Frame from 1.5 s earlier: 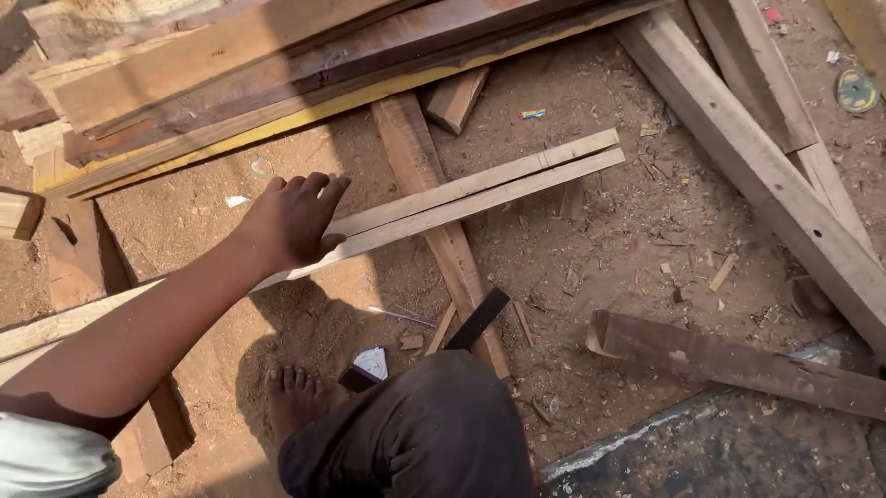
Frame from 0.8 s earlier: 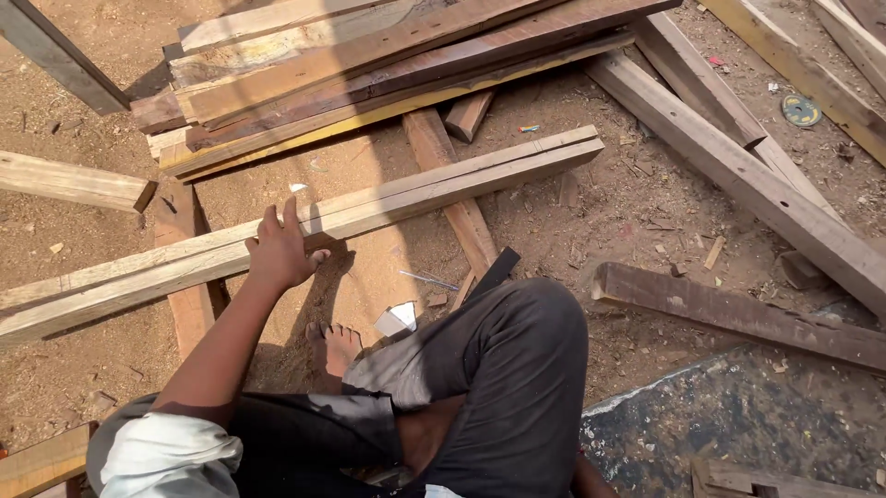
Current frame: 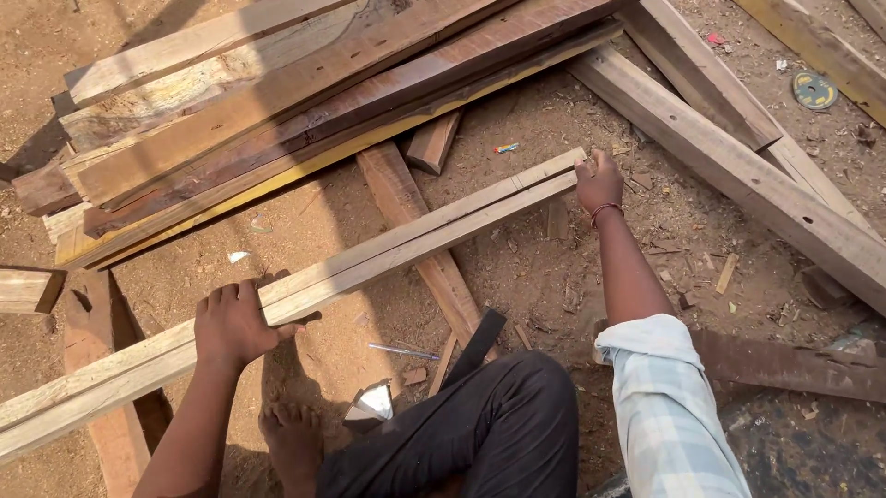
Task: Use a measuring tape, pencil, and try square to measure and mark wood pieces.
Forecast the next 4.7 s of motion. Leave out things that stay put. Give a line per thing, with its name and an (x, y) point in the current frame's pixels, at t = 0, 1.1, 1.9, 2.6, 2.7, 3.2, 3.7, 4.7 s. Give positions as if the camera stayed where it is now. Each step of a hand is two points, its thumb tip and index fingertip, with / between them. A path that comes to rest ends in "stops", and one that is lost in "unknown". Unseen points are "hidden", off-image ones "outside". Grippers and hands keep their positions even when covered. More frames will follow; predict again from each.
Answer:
light brown wooden plank: (305, 83) (305, 83) (305, 83) (208, 75) (207, 70) (129, 181) (139, 420) (280, 358)
pale wooden strip: (256, 317) (215, 365) (188, 371) (93, 418) stops
left hand: (302, 325)/(246, 290) (291, 346)/(242, 316) (285, 349)/(243, 313) (291, 350)/(261, 318) (290, 350)/(260, 315) (284, 356)/(249, 309) (135, 472)/(77, 483) outside
right hand: (580, 160)/(596, 150) (583, 175)/(585, 169) (513, 129)/(524, 120) (311, 124)/(274, 74) (313, 123)/(278, 71) (356, 169)/(310, 119) (230, 340)/(154, 353) (435, 219)/(428, 207)

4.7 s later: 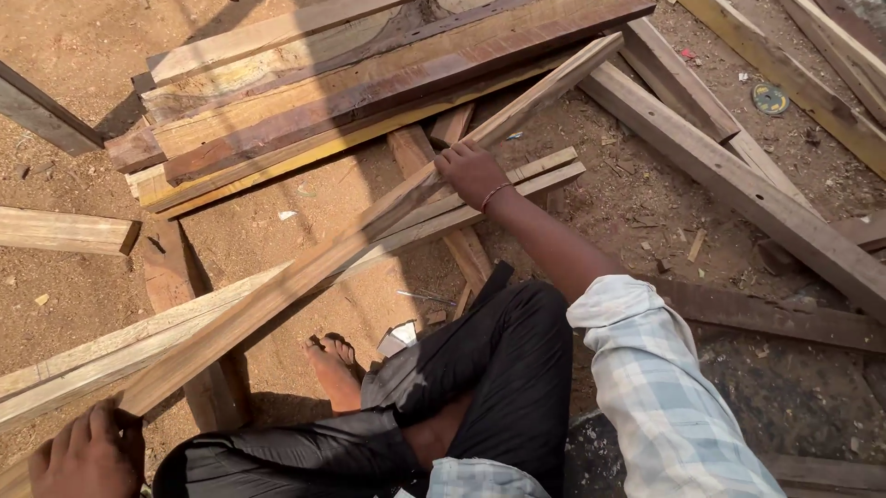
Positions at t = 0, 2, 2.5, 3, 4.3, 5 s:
light brown wooden plank: (360, 232) (308, 309) (306, 301) (316, 304) (316, 295) (274, 310)
left hand: (122, 419)/(109, 413) (289, 301)/(283, 307) (284, 291)/(287, 323) (279, 296)/(275, 309) (270, 296)/(274, 296) (332, 251)/(295, 256)
right hand: (452, 175)/(447, 165) (599, 175)/(598, 179) unknown

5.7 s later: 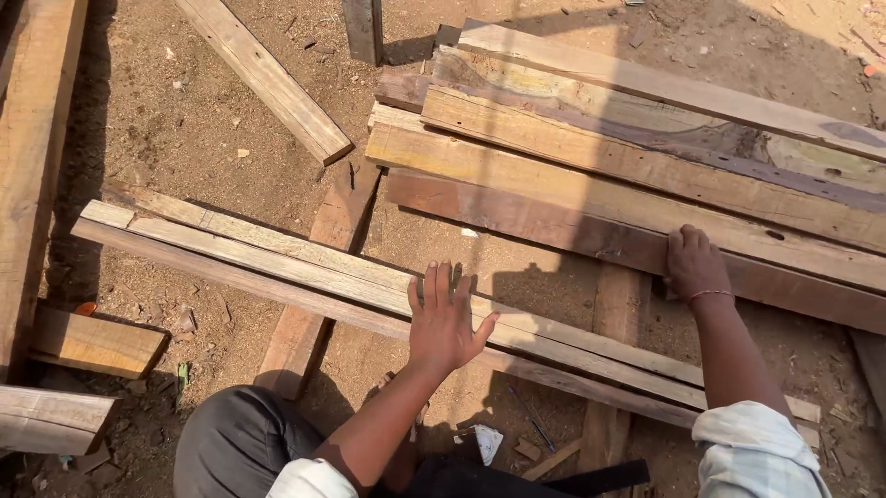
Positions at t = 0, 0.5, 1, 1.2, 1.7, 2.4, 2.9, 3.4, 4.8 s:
dark reddish-brown plank: (664, 255) (597, 261) (453, 298) (421, 325) (387, 342) (396, 358) (386, 336) (435, 334) (444, 335)
left hand: (492, 320)/(461, 275) (488, 319)/(464, 275) (404, 283)/(420, 273) (338, 292)/(345, 272) (323, 299)/(330, 288) (278, 297)/(286, 281) (330, 321)/(303, 294) (410, 313)/(411, 308) (435, 313)/(427, 309)
right hand: (665, 277)/(675, 236) (633, 282)/(652, 245) (556, 313)/(557, 264) (538, 327)/(530, 279) (560, 377)/(538, 345) (485, 382)/(469, 348) (496, 378)/(500, 362) (559, 360)/(555, 368) (579, 362)/(570, 358)

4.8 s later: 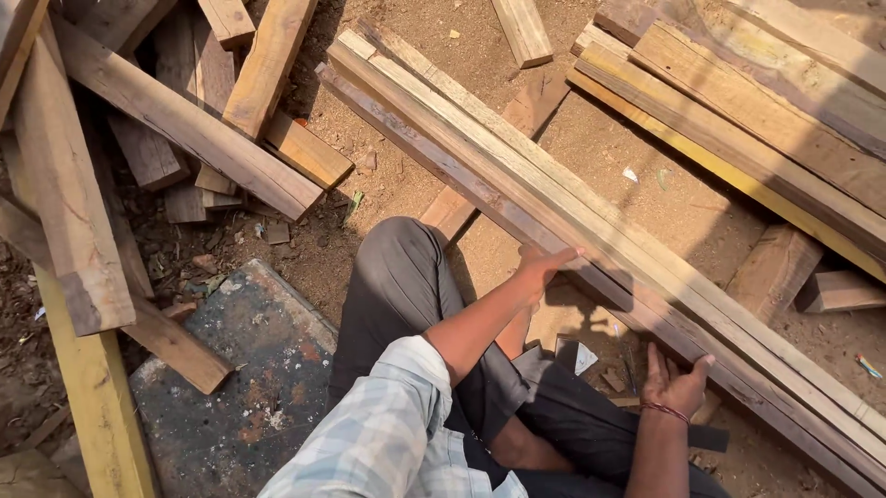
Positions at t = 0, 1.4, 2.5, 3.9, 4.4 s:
dark reddish-brown plank: (588, 274) (525, 238) (570, 254) (591, 314) (593, 316)
left hand: (584, 252)/(562, 250) (663, 291)/(660, 230) (687, 327)/(716, 277) (691, 334)/(704, 274) (695, 338)/(703, 277)
right hand: (715, 355)/(696, 350) (696, 344)/(679, 342) (711, 338)/(692, 338) outside outside

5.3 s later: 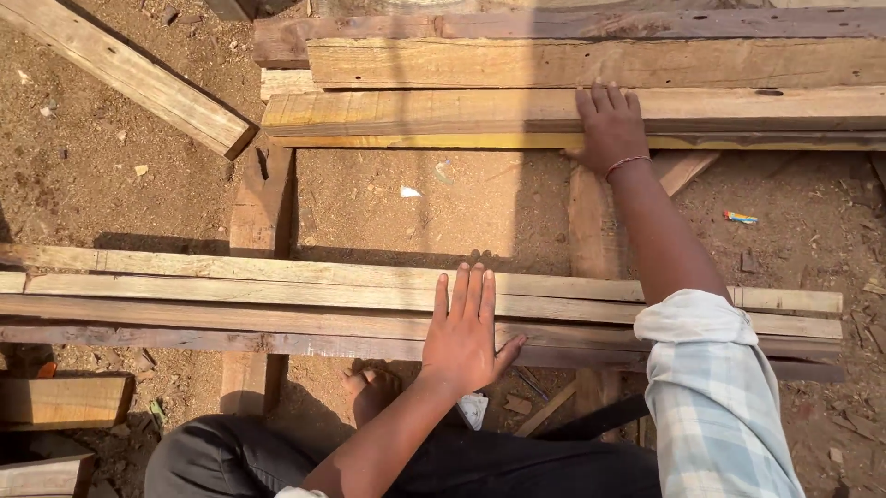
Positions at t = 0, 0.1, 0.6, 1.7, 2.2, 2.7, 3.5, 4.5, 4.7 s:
tan plank with yellow stain: (581, 109) (582, 109) (597, 106) (590, 116) (510, 222) (432, 246) (431, 239) (391, 278) (374, 280)
left hand: (522, 336)/(481, 271) (521, 337)/(484, 271) (521, 336)/(488, 266) (529, 323)/(492, 260) (420, 336)/(383, 276) (206, 378)/(172, 358) (159, 324)/(146, 315) (173, 323)/(152, 324) (316, 336)/(319, 328)
right hand: (565, 155)/(581, 89) (565, 156)/(583, 88) (559, 154)/(580, 95) (499, 152)/(499, 122) (481, 269)/(474, 254) (617, 248)/(616, 197) (574, 311)/(566, 295) (521, 357)/(518, 343) (516, 354)/(517, 345)

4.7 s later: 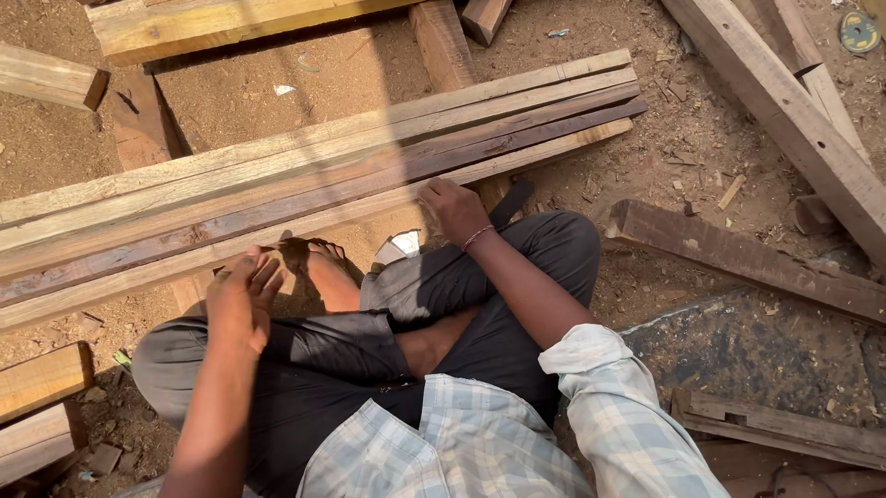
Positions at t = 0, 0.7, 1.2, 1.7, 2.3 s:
tan plank with yellow stain: (298, 228) (278, 239) (270, 233) (310, 222) (377, 209)
thin blue and white pen: hidden hidden (435, 230) (480, 176) (494, 173)
left hand: (250, 248)/(254, 254) (331, 208)/(317, 238) (327, 205)/(308, 239) (307, 204)/(314, 205) (354, 206)/(323, 238)
right hand: (426, 203)/(423, 195) (456, 224)/(455, 225) (456, 240)/(442, 234) (467, 170)/(468, 173) (454, 205)/(474, 164)

